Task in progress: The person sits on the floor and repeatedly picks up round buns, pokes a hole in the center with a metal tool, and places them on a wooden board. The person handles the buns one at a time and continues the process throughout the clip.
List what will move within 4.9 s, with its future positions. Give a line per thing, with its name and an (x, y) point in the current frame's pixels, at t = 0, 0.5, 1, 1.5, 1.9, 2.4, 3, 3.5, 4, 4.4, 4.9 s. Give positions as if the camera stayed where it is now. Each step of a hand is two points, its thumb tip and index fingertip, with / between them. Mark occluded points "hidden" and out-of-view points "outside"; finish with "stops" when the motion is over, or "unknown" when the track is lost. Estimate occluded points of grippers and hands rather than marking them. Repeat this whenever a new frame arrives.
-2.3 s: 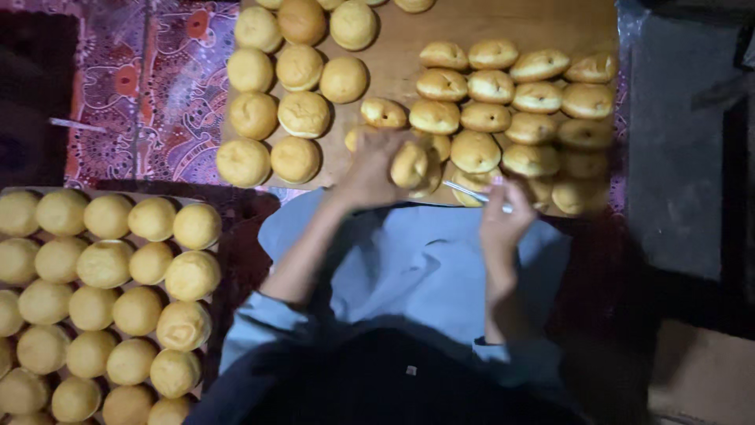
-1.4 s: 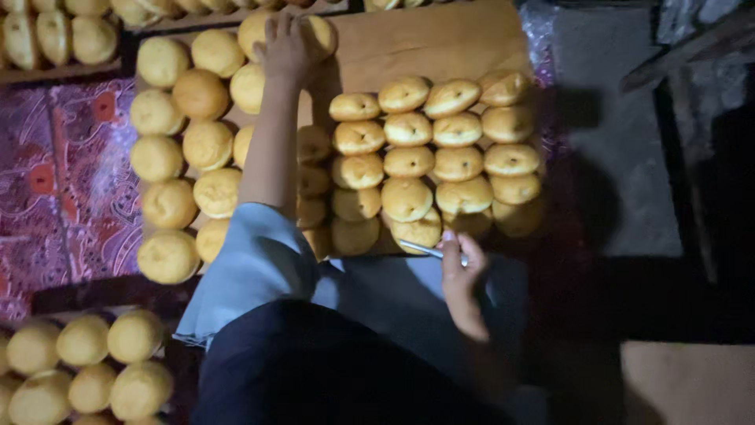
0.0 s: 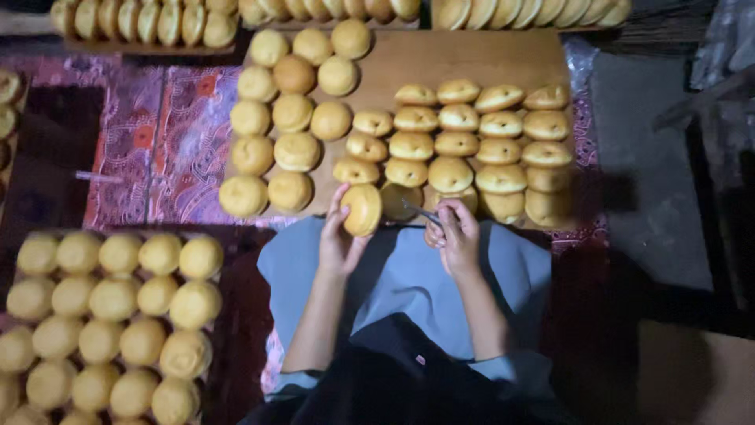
thin metal tool: (425, 214) (394, 248) (404, 252) (402, 247) (401, 243) (396, 237) (429, 216) (465, 207) (461, 206) (447, 211) (425, 222)
round golden bun: (361, 209) (361, 241) (373, 254) (378, 248) (374, 260) (374, 259) (387, 199) (383, 103) (376, 104) stops
left hand: (347, 212)/(348, 188) (358, 218)/(364, 207) (382, 227)/(385, 219) (381, 221)/(384, 215) (378, 228)/(386, 221) (372, 226)/(382, 221) (395, 220)/(391, 174) (378, 113)/(385, 95) (336, 125)/(317, 106) (326, 143)/(313, 133) (232, 166)/(224, 177)
right hand: (445, 212)/(439, 213) (404, 245)/(411, 250) (402, 232)/(406, 245) (394, 223)/(398, 231) (385, 232)/(386, 232) (381, 230)/(386, 238) (445, 202)/(445, 206) (486, 195)/(481, 203) (479, 192)/(474, 204) (462, 196)/(460, 205) (444, 205)/(442, 213)

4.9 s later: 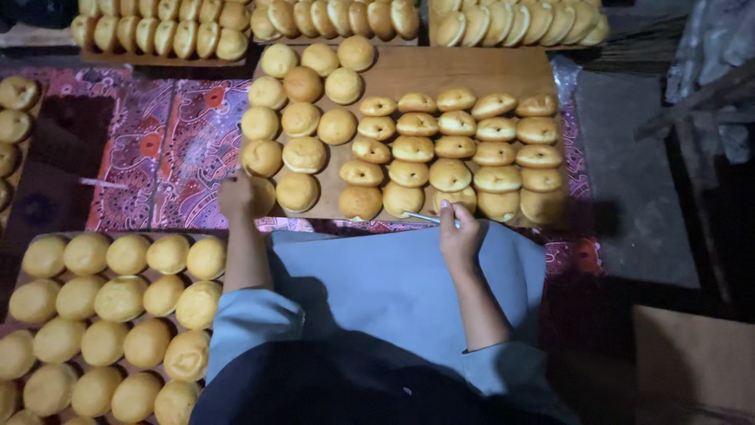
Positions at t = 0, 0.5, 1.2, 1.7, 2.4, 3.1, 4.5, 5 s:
thin metal tool: (427, 218) (430, 217) (402, 224) (382, 238) (397, 254) hidden (425, 217) (410, 214)
round golden bun: (297, 192) (297, 192) (319, 202) (342, 227) (368, 257) (364, 258) (328, 204) (330, 203)
left hand: (239, 166)/(230, 177) (253, 175)/(232, 187) (332, 205)/(306, 185) (328, 209)/(335, 196) (374, 230)/(381, 220) (363, 229)/(373, 225) (336, 221)/(338, 184) (335, 223)/(330, 179)
right hand: (445, 202)/(443, 211) (447, 202)/(445, 212) (411, 211)/(417, 215) (390, 239)/(394, 238) (391, 233)/(396, 240) (380, 233)/(384, 236) (438, 200)/(436, 211) (423, 198)/(422, 210)

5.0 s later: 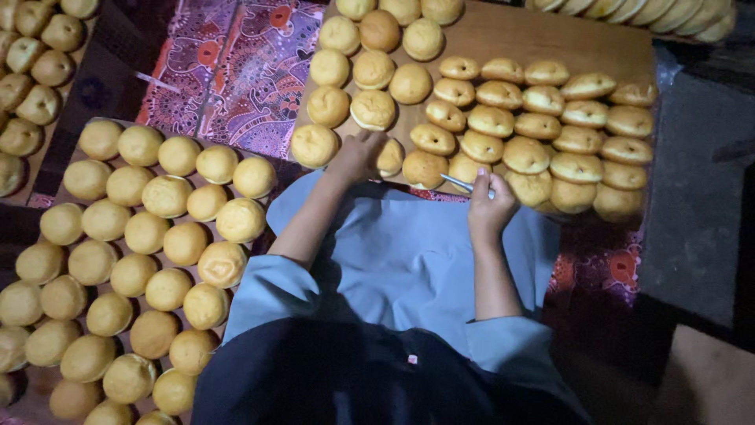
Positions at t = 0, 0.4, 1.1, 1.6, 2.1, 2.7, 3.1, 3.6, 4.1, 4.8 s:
thin metal tool: (464, 184) (455, 185) (434, 187) (438, 208) (439, 203) (440, 198) (436, 188) (481, 174) (485, 178) (467, 169)
round golden bun: (373, 110) (370, 109) (392, 162) (411, 194) (410, 196) (409, 204) (409, 188) (383, 138) (382, 128) (382, 128)
round golden bun: (410, 84) (410, 84) (410, 84) (410, 84) (410, 84) (410, 84) (410, 84) (410, 84) (410, 84) (402, 113)
left hand: (380, 179)/(385, 133) (371, 109)/(346, 101) (378, 146)/(387, 139) (419, 183)/(417, 160) (421, 182)/(423, 167) (416, 177)/(420, 170) (416, 172)/(409, 156) (380, 157)/(387, 116) (399, 95)/(395, 91) (410, 113)/(389, 92)
right hand: (482, 170)/(476, 183) (472, 173)/(469, 180) (438, 190)/(443, 187) (433, 191)/(436, 198) (434, 187)/(433, 195) (426, 185)/(430, 194) (430, 167)/(431, 177) (504, 159)/(492, 176) (510, 165)/(497, 180) (483, 164)/(485, 163)

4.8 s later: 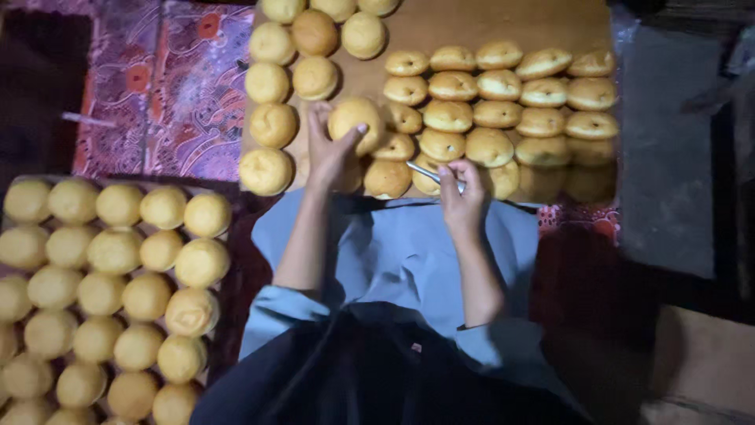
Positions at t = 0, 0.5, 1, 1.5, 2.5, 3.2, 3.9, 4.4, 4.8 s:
thin metal tool: (431, 176) (397, 202) (399, 221) (398, 220) (390, 204) (393, 197) (407, 198) (433, 186) (431, 185)
round golden bun: (355, 124) (354, 189) (370, 214) (375, 215) (370, 209) (372, 212) (382, 198) (357, 114) (348, 115)
left hand: (363, 125)/(337, 105) (336, 170)/(345, 159) (379, 197)/(382, 182) (375, 192)/(379, 185) (369, 184)/(374, 177) (369, 183)/(376, 180) (389, 222)/(388, 173) (347, 124)/(372, 104) (319, 67)/(304, 55)
right hand: (447, 169)/(449, 168) (404, 204)/(410, 204) (390, 203)/(398, 212) (392, 202)/(394, 206) (377, 194)/(383, 201) (378, 190)/(383, 200) (417, 180)/(419, 187) (454, 168)/(450, 180) (450, 167)/(446, 180)

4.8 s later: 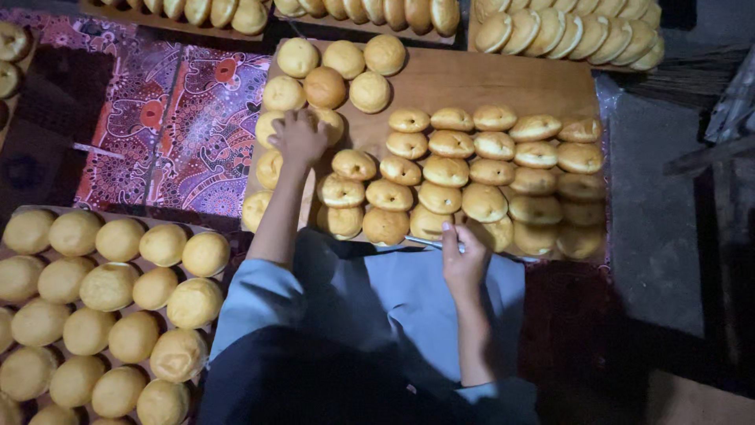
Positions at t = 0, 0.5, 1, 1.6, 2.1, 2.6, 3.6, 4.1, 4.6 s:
thin metal tool: (429, 243) (417, 256) (399, 255) (394, 271) (397, 275) (397, 266) (463, 234) (447, 227) (438, 232)
round golden bun: (326, 126) (307, 174) (364, 234) (374, 256) (378, 260) (373, 267) (363, 164) (375, 147) (367, 142)
left hand: (327, 128)/(314, 116) (306, 173)/(281, 167) (348, 239)/(348, 213) (376, 250)/(381, 234) (377, 250)/(382, 238) (375, 250)/(380, 236) (364, 183)/(358, 140) (366, 148)/(377, 137) (377, 100)/(364, 93)
right hand: (447, 227)/(444, 238) (430, 235)/(429, 245) (408, 257)/(411, 255) (388, 258)/(394, 265) (393, 260)/(395, 264) (387, 250)/(386, 255) (492, 225)/(477, 239) (474, 216)/(462, 228) (461, 219)/(451, 232)

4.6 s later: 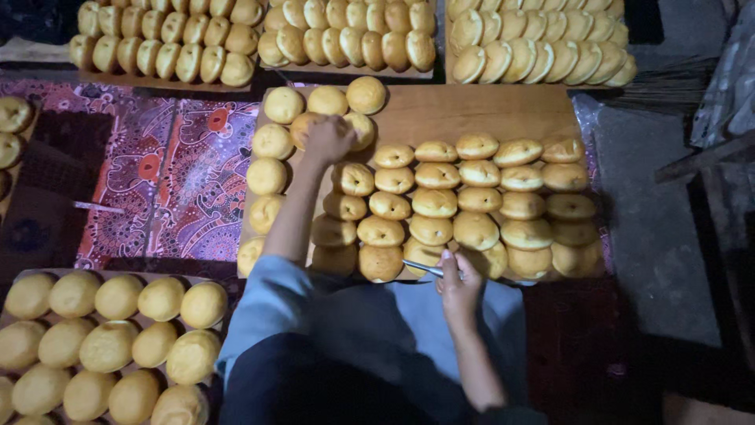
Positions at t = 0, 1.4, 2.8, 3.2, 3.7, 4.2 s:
thin metal tool: (425, 268) (387, 310) hidden (405, 273) (428, 270) (426, 270)
round golden bun: (357, 130) (358, 295) (376, 285) (369, 249) (353, 147) (352, 143)
left hand: (356, 133)/(342, 126) (362, 279)/(365, 266) (366, 268)/(370, 255) (373, 271)/(376, 226) (345, 154)/(362, 139) (356, 95)/(350, 59)
right hand: (447, 254)/(438, 268) (383, 294)/(388, 303) (391, 269)/(392, 278) (431, 260)/(425, 265) (448, 257)/(443, 267) (443, 255)/(437, 265)

